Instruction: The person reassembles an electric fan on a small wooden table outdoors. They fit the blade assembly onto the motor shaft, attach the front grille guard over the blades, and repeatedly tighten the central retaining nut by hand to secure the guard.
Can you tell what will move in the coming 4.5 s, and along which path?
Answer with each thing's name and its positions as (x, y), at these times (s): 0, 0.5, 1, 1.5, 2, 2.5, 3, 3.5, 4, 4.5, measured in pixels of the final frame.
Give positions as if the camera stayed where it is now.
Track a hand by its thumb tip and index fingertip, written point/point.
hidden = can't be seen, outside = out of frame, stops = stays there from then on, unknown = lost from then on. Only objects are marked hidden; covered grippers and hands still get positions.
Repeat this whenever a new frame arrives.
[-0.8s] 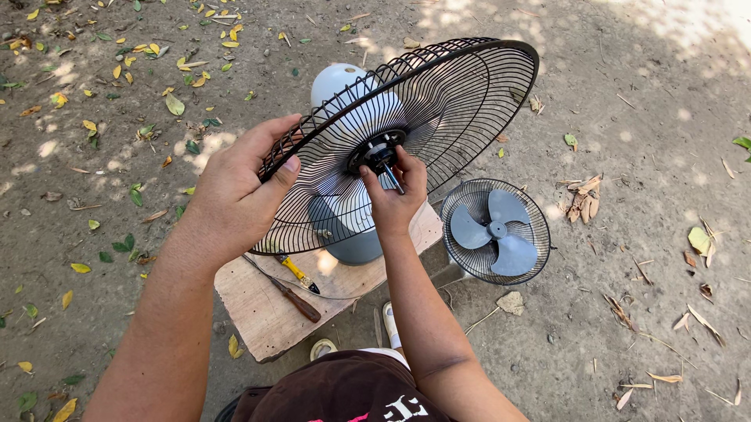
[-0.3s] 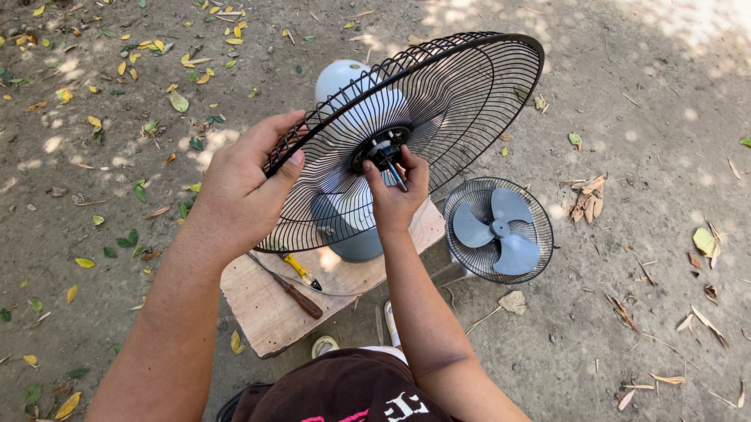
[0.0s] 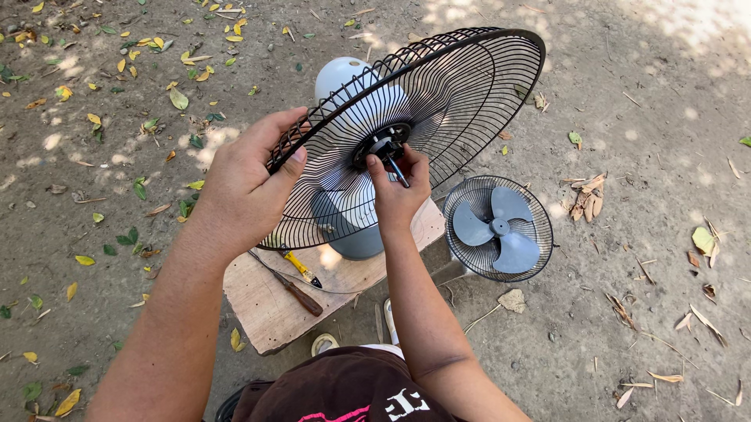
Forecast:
left hand: (302, 149)/(302, 111) (294, 155)/(301, 107) (291, 156)/(292, 106) (292, 154)/(293, 106) (295, 153)/(295, 104) (296, 152)/(296, 103) (294, 151)/(294, 103) (293, 150)/(295, 101) stops
right hand: (370, 158)/(401, 148) (375, 167)/(406, 144) (375, 175)/(403, 150) (377, 169)/(411, 148) (373, 169)/(407, 153) (373, 168)/(407, 153) (373, 162)/(403, 158) (394, 140)/(383, 165) (409, 137)/(393, 165) (395, 137)/(399, 153)

